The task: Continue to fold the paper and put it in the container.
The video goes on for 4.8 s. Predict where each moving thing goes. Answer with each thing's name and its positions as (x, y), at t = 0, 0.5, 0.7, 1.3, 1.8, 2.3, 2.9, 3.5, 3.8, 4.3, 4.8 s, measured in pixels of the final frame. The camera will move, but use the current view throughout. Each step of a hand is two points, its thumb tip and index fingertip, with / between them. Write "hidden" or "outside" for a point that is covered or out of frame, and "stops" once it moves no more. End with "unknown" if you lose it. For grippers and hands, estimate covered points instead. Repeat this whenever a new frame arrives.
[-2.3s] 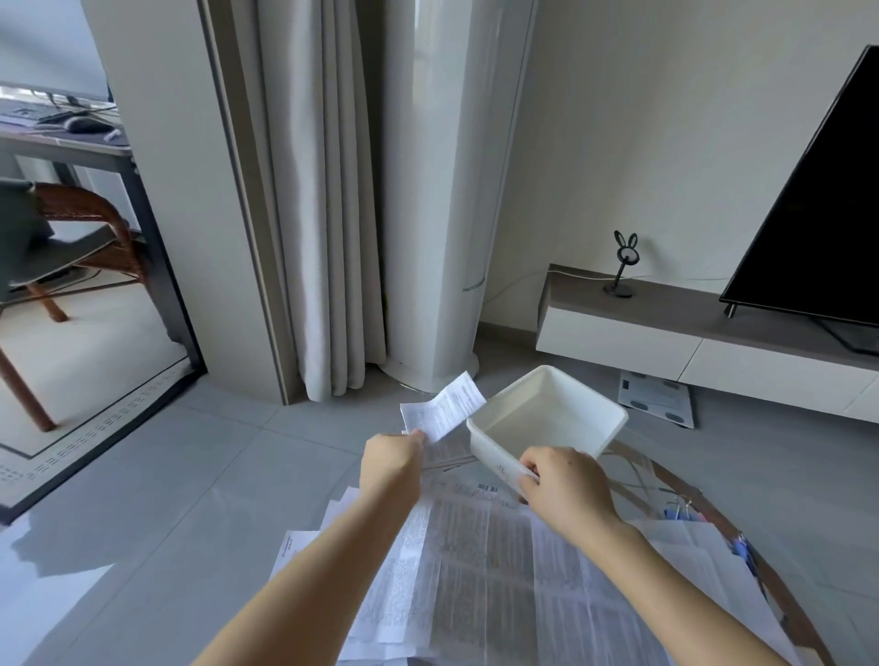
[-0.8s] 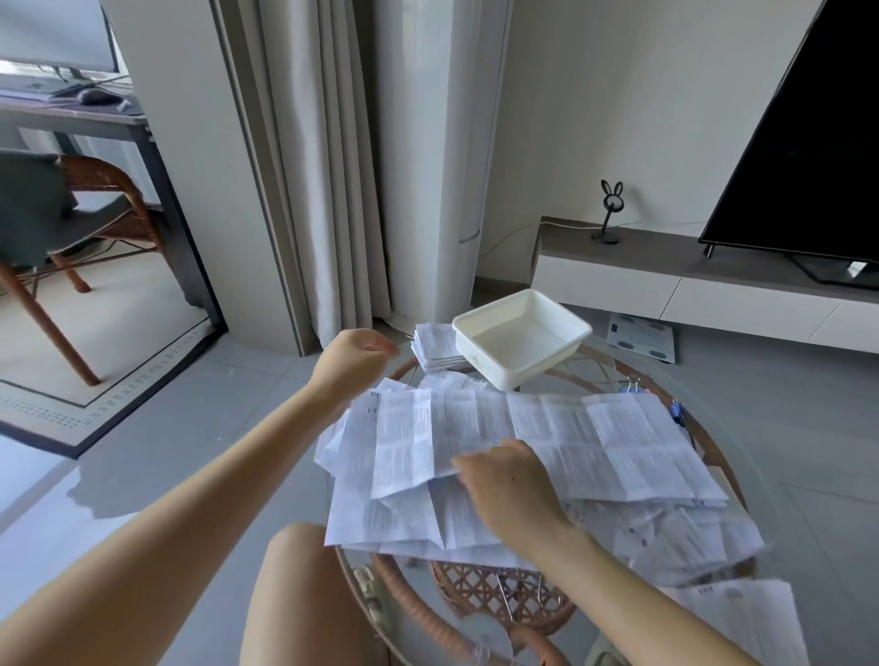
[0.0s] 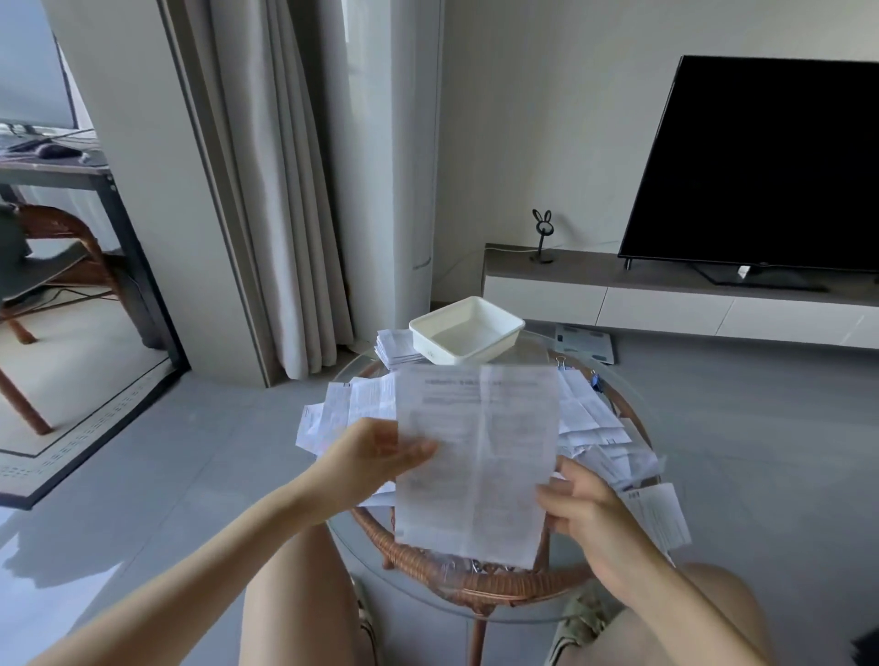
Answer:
printed paper leaflet: (477, 463) (510, 572) (504, 582) (496, 581) (494, 585) (485, 534) (492, 518) (506, 517) (509, 515) (450, 444) (450, 454)
left hand: (438, 446)/(422, 474) (430, 456)/(437, 455) (414, 515)/(419, 500) (471, 475)/(457, 457) (487, 463)/(481, 467) (466, 421)/(472, 429) (468, 404)/(466, 414) (466, 394)/(441, 416) (472, 403)/(456, 425) (379, 379)/(378, 399) (375, 411)/(375, 430)
right hand: (521, 490)/(514, 464) (545, 492)/(544, 501) (532, 508)/(546, 519) (520, 511)/(545, 518) (514, 502)/(545, 511) (514, 427)/(513, 441) (514, 402)/(523, 432) (514, 393)/(539, 427) (511, 387)/(532, 419) (527, 433)/(530, 433) (515, 473)/(511, 477)

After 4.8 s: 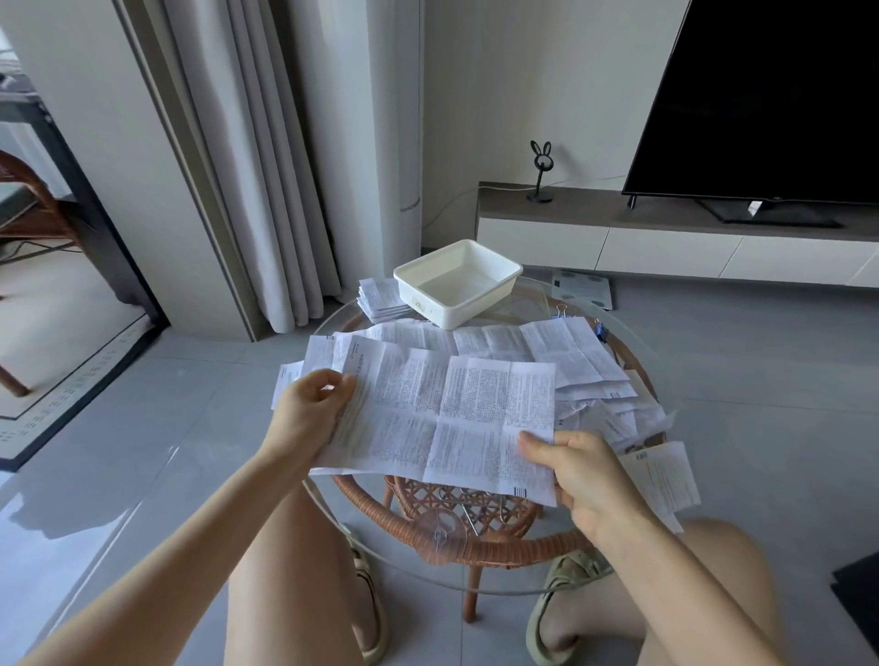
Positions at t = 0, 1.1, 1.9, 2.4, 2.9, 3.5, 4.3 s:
printed paper leaflet: (439, 419) (482, 370) (475, 560) (483, 554) (477, 491) (482, 498) (481, 499)
left hand: (354, 373)/(355, 394) (436, 367)/(448, 395) (430, 492)/(430, 502) (365, 507)/(426, 496) (431, 521)/(424, 541) (435, 516)/(407, 509) (431, 524)/(465, 505)
right hand: (513, 439)/(508, 443) (619, 438)/(652, 391) (548, 564)/(490, 525) (548, 553)/(492, 538) (522, 518)/(532, 527) (537, 527)/(557, 543) (535, 522)/(555, 537)

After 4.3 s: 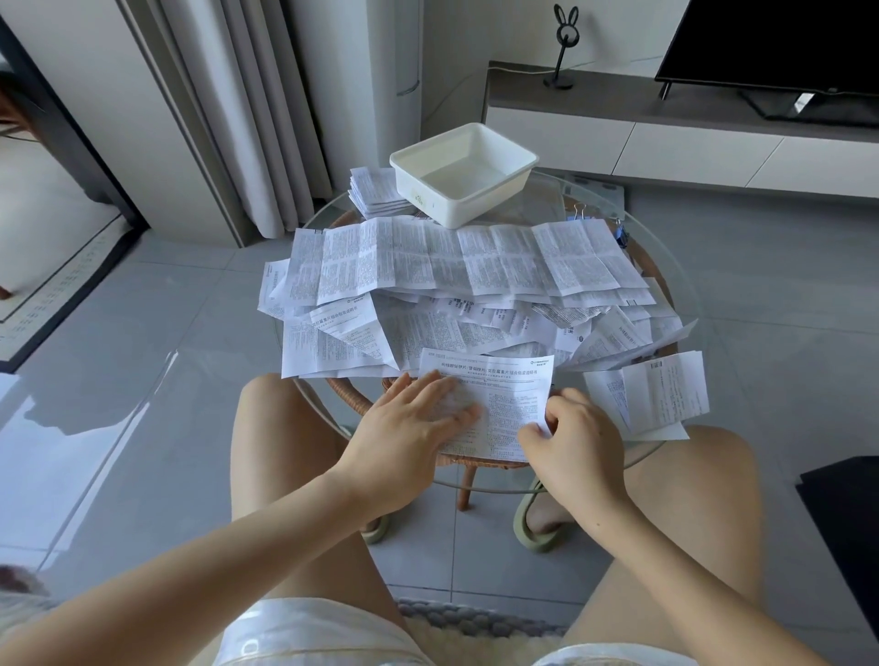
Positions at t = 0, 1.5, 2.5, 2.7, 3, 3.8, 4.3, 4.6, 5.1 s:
printed paper leaflet: (483, 405) (485, 409) (476, 424) (479, 443) (505, 425) (482, 454) (481, 427) (474, 424) (476, 421)
left hand: (431, 428)/(466, 411) (435, 429)/(470, 408) (452, 489)/(458, 448) (454, 474)/(454, 470) (452, 418)/(440, 429) (387, 437)/(430, 428) (440, 436)/(427, 452) (437, 441)/(411, 456) (422, 458)/(477, 445)
right hand: (537, 428)/(559, 442) (552, 447)/(534, 397) (509, 515)/(510, 469) (553, 490)/(519, 473) (534, 439)/(533, 438) (532, 490)/(500, 470) (511, 423)/(521, 438) (507, 412)/(534, 428) (513, 420)/(544, 429)

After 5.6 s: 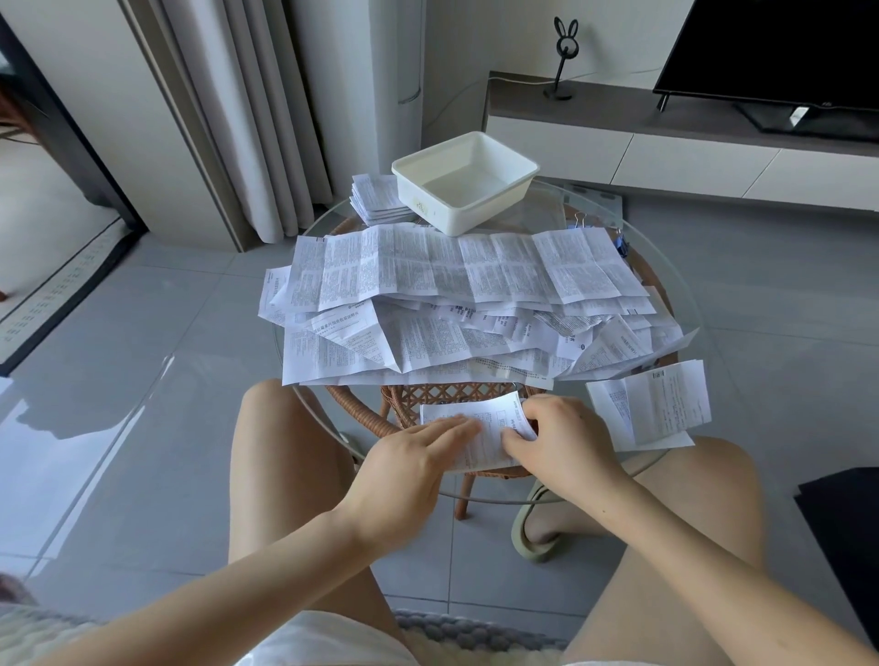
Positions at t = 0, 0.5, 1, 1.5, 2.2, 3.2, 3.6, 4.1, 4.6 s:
white plastic container: (464, 181) (464, 181) (464, 181) (464, 181) (464, 181) (464, 181) (464, 181) (465, 162) (482, 158)
printed paper leaflet: (478, 433) (482, 432) (485, 429) (490, 435) (479, 436) (475, 450) (428, 270) (361, 144) (389, 173)
left hand: (432, 468)/(473, 430) (437, 458)/(474, 433) (458, 451)/(470, 437) (469, 463)/(492, 453) (419, 477)/(459, 467) (417, 393)/(423, 410) (381, 253)/(387, 276) (333, 179)/(337, 169) (358, 208)/(370, 210)
right hand: (509, 425)/(545, 436) (509, 420)/(545, 433) (480, 444)/(523, 393) (526, 455)/(519, 397) (537, 447)/(512, 410) (525, 473)/(530, 485) (509, 274)/(495, 277) (428, 186)/(452, 161) (477, 180)/(476, 193)

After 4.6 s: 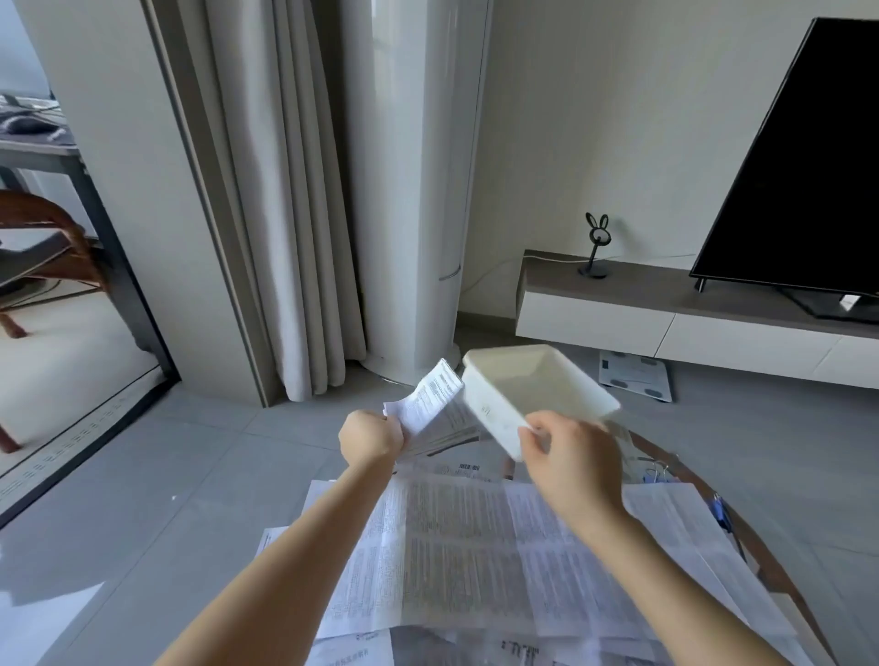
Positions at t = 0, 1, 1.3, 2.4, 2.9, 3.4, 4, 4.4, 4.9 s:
white plastic container: (536, 395) (533, 430) stops
printed paper leaflet: (426, 400) (416, 418) stops
printed paper leaflet: hidden hidden hidden hidden hidden hidden (507, 625) (488, 646) outside
left hand: (387, 433)/(401, 438) (344, 423)/(349, 419) (318, 441)/(336, 441) outside outside outside (436, 592)/(430, 574) (400, 622)/(396, 592) outside
right hand: (531, 430)/(531, 445) (412, 636)/(421, 553) (452, 616)/(441, 591) outside outside outside outside outside outside

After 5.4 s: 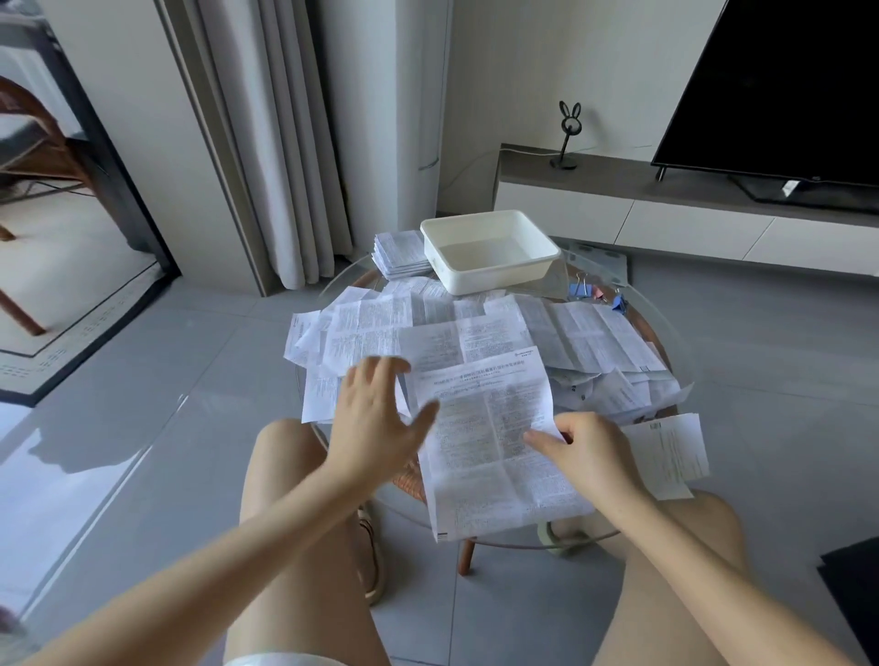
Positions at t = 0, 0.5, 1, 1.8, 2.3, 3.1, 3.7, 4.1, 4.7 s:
printed paper leaflet: (492, 444) (482, 426) (482, 427) (482, 413) (478, 406) (474, 404) (438, 411) (456, 454) (442, 453)
left hand: (438, 395)/(408, 369) (465, 318)/(433, 334) (473, 330)/(458, 335) (464, 315)/(444, 329) (464, 306)/(445, 323) (475, 315)/(458, 319) (370, 358)/(358, 370) (376, 409)/(368, 427) (370, 423)/(359, 440)
right hand: (523, 428)/(574, 443) (504, 395)/(542, 408) (499, 391)/(538, 404) (501, 301)/(504, 308) (506, 296)/(516, 293) (492, 290)/(502, 288) (539, 377)/(547, 367) (405, 476)/(402, 440) (515, 460)/(523, 453)

